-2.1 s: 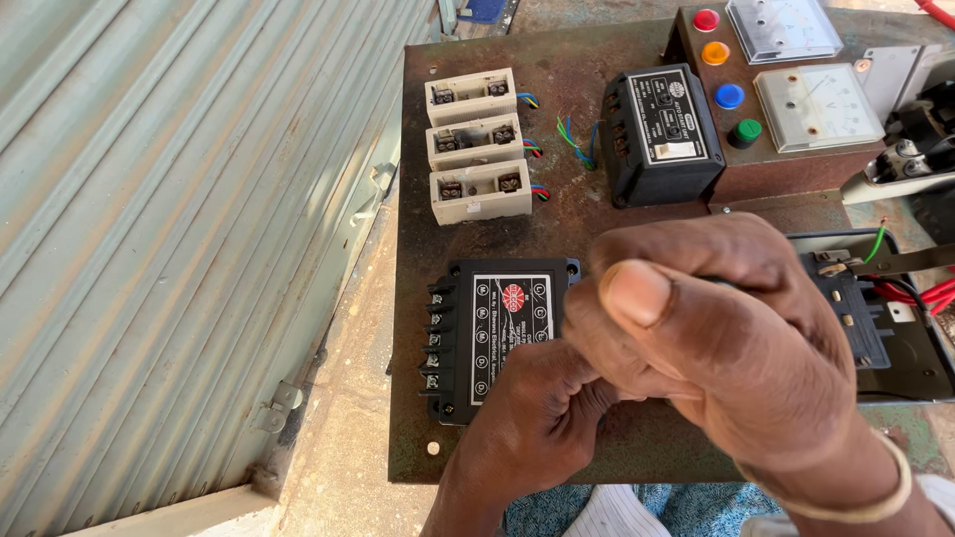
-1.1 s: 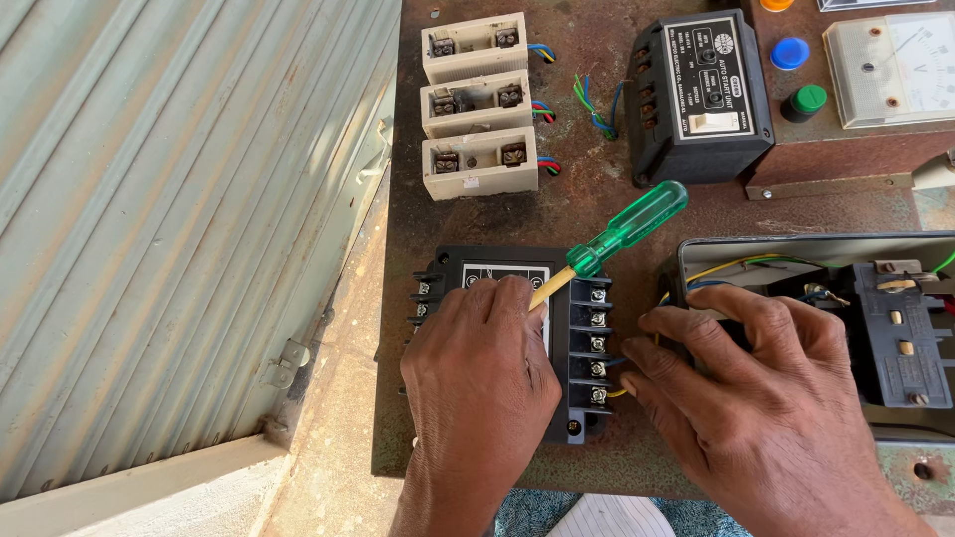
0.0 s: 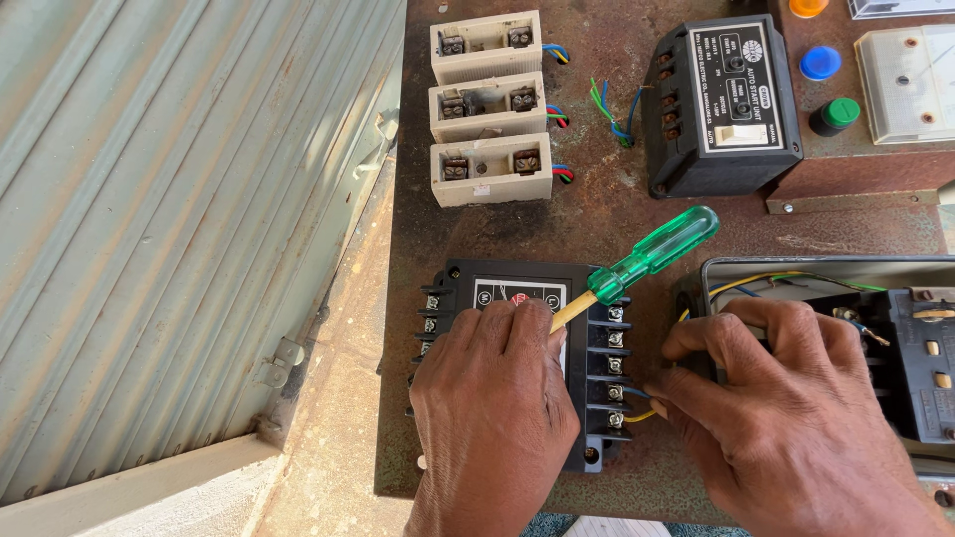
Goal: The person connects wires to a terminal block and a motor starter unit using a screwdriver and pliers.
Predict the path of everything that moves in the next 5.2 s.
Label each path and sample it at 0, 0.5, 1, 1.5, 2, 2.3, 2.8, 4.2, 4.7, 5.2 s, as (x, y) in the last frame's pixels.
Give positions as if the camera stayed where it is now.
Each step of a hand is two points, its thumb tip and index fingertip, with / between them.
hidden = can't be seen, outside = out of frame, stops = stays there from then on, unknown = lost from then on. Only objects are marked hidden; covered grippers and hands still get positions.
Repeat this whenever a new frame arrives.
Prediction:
green-handled screwdriver: (594, 294) (594, 296) (598, 298) (601, 304) (938, 467) (949, 476) outside outside outside outside
yellow wire: (682, 318) (682, 318) (682, 318) (682, 318) (682, 318) (682, 318) (682, 318) (871, 258) (815, 231) (779, 248)
blue wire: (634, 392) (633, 392) (633, 391) (643, 390) (750, 307) (750, 307) (750, 307) hidden hidden hidden
left hand: (557, 339)/(540, 324) (553, 341)/(539, 327) (558, 343)/(542, 325) (562, 347)/(549, 333) (845, 467)/(805, 446) (821, 408)/(796, 373) (720, 351)/(708, 284) (936, 284)/(941, 260) (892, 248)/(873, 234) (851, 263)/(827, 262)
right hand: (681, 426)/(664, 385) (679, 431)/(668, 396) (677, 426)/(667, 391) (678, 419)/(671, 375) (893, 420)/(927, 353) outside (944, 498)/outside outside outside outside

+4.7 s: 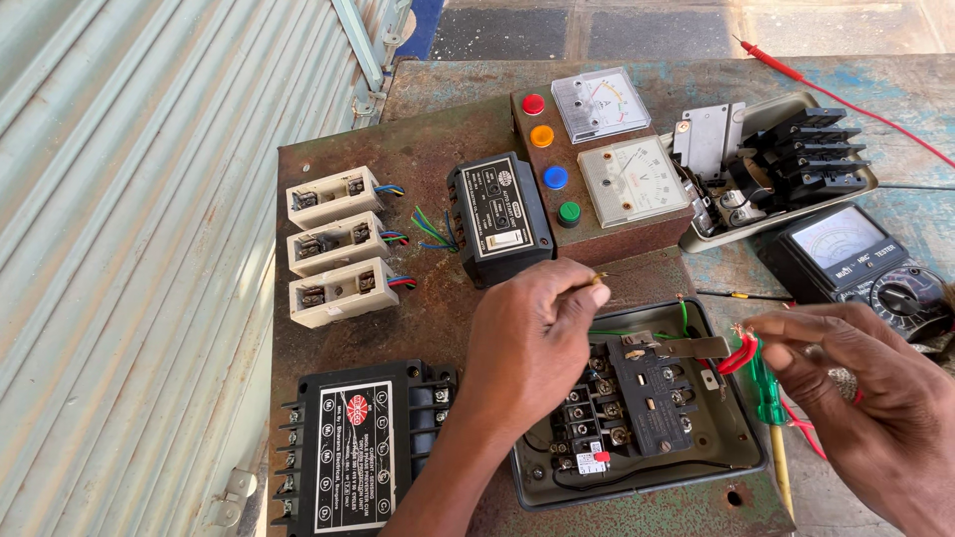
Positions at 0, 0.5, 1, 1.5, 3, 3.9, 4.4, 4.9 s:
yellow wire: (598, 279) (577, 298) (610, 378) (598, 333) (621, 287) (615, 288) (558, 328) (504, 366)
green wire: (683, 316) (683, 316) (683, 316) (683, 316) (683, 316) (683, 316) (703, 318) (722, 319)
left hand: (598, 293)/(595, 284) (573, 311)/(567, 312) (539, 387)/(571, 359) (562, 359)/(565, 340) (632, 295)/(634, 297) (637, 283)/(651, 278) (688, 315)/(701, 299) (697, 324)/(695, 323)
right hand: (773, 356)/(763, 320) (711, 301)/(690, 303) (731, 347)/(711, 322) (736, 358)/(712, 328) (693, 399)/(688, 345) (702, 308)/(670, 271) (717, 316)/(711, 298) (757, 353)/(747, 309)

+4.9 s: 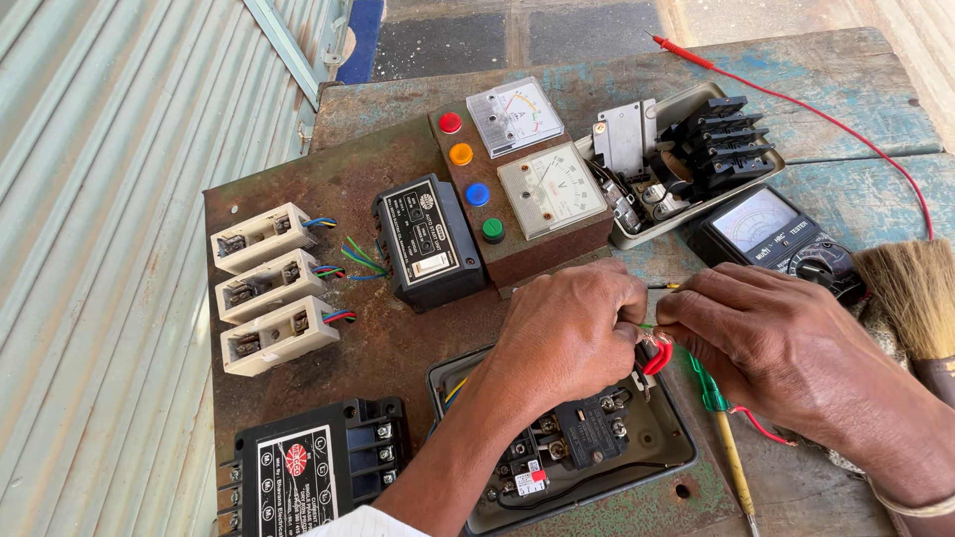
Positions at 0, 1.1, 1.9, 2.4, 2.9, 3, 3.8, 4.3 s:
yellow wire: (457, 388) (473, 372) (469, 376) (472, 375) hidden hidden hidden (429, 505)
green wire: (648, 327) (651, 331) (647, 321) (645, 315) (624, 325) (621, 328) (610, 346) (618, 337)
left hand: (626, 333)/(625, 331) (634, 337)/(625, 332) (628, 329)/(635, 316) (624, 323)/(630, 313) (636, 371)/(621, 290) (635, 409)/(621, 303) (606, 375)/(607, 348) (590, 340)/(573, 350)
right hand: (687, 355)/(672, 313) (673, 343)/(709, 351) (658, 321)/(682, 323) (688, 329)/(683, 294) (656, 316)/(654, 301) (651, 322)/(643, 308) (633, 353)/(625, 338) (650, 342)/(645, 327)

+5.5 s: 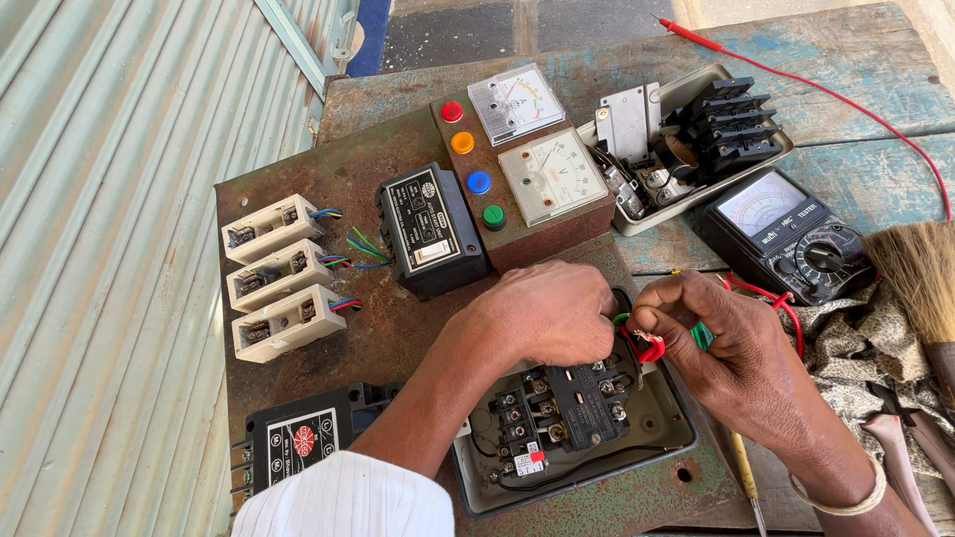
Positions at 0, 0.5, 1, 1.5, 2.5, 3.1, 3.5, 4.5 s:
green wire: (619, 318) (607, 318) (602, 318) (598, 318) (602, 327) hidden hidden (597, 331)
left hand: (581, 342)/(578, 342) (584, 290)/(586, 297) (590, 298)/(597, 296) (575, 305)/(589, 265) (586, 316)/(591, 301) (596, 316)/(608, 316) stops
right hand: (647, 323)/(648, 310) (630, 320)/(622, 305) (614, 324)/(601, 301) (612, 318)/(607, 295) (611, 303)/(609, 298) (631, 285)/(617, 290) (661, 336)/(602, 292) (663, 333)/(610, 297)

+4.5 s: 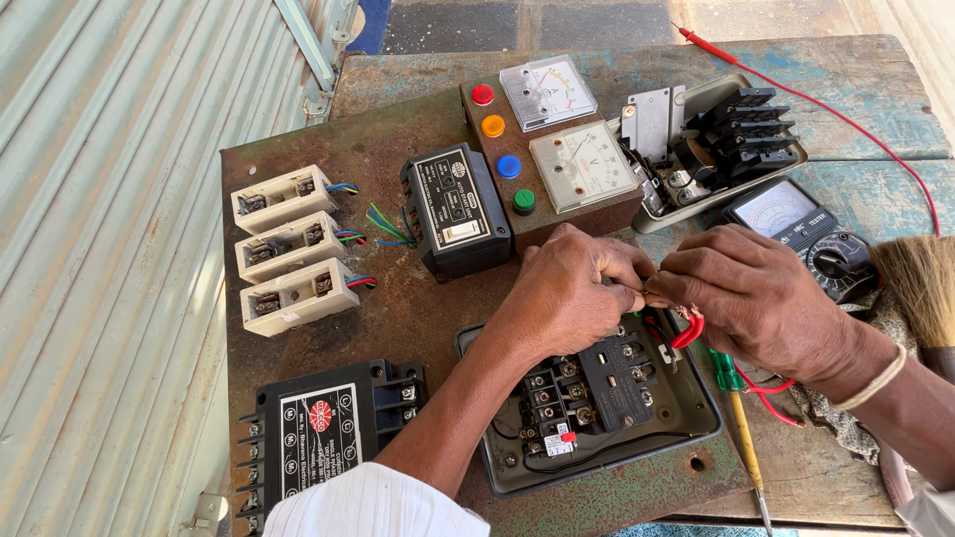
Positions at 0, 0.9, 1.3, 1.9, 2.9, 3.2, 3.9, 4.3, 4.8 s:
pink-handled pliers: (892, 465) (892, 465) (892, 465) (892, 465) (892, 465) (892, 465) (892, 465) outside outside
right hand: (696, 320)/(652, 279) (704, 319)/(649, 275) (660, 276)/(673, 297) (702, 327)/(657, 283) (704, 311)/(656, 278) (674, 288)/(677, 304) (918, 430)/(954, 435) (878, 453)/(914, 429) (896, 469)/(877, 414)

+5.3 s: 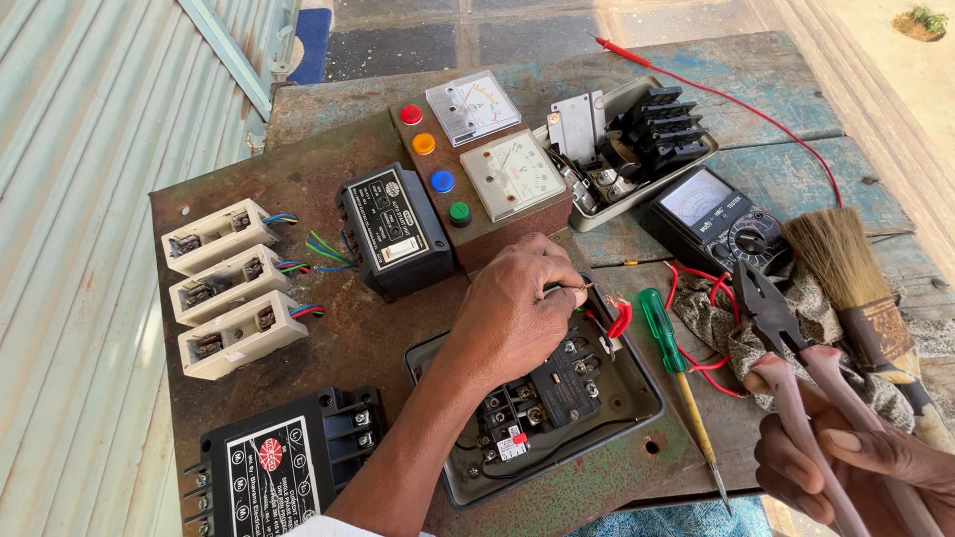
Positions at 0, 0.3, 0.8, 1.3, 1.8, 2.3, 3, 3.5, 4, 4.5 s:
pink-handled pliers: (795, 358) (759, 284) (700, 287) (712, 326) (704, 283) (695, 284) (727, 326) (692, 289) (715, 325) (700, 293)
right hand: (836, 434)/(754, 383) (773, 358)/(736, 304) (770, 311)/(718, 237) (752, 363)/(741, 359) (763, 305)/(721, 235) (753, 283)/(735, 225) (768, 379)/(720, 345) (753, 306)/(727, 238) (755, 355)/(734, 308) (743, 319)/(727, 252)

